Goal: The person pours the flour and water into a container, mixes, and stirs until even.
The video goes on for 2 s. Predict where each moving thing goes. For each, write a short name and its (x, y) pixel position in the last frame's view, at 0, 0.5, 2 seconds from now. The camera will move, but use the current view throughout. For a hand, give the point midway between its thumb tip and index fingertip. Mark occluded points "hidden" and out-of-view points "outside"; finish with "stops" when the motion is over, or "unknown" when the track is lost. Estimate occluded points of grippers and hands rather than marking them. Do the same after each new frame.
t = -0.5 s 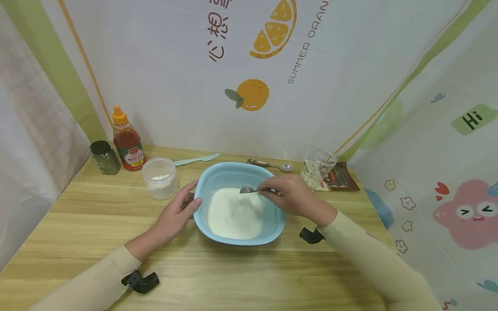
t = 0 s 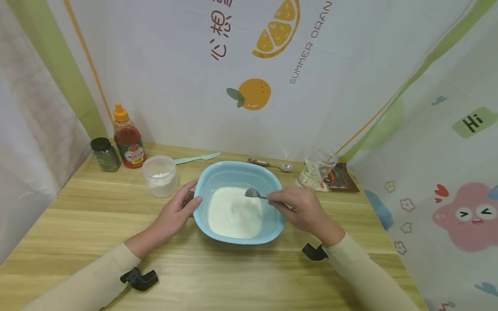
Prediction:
small dark metal spoon: (259, 195) (268, 196) (304, 214)
left hand: (199, 188) (199, 188) (189, 203)
right hand: (269, 203) (283, 196) (307, 226)

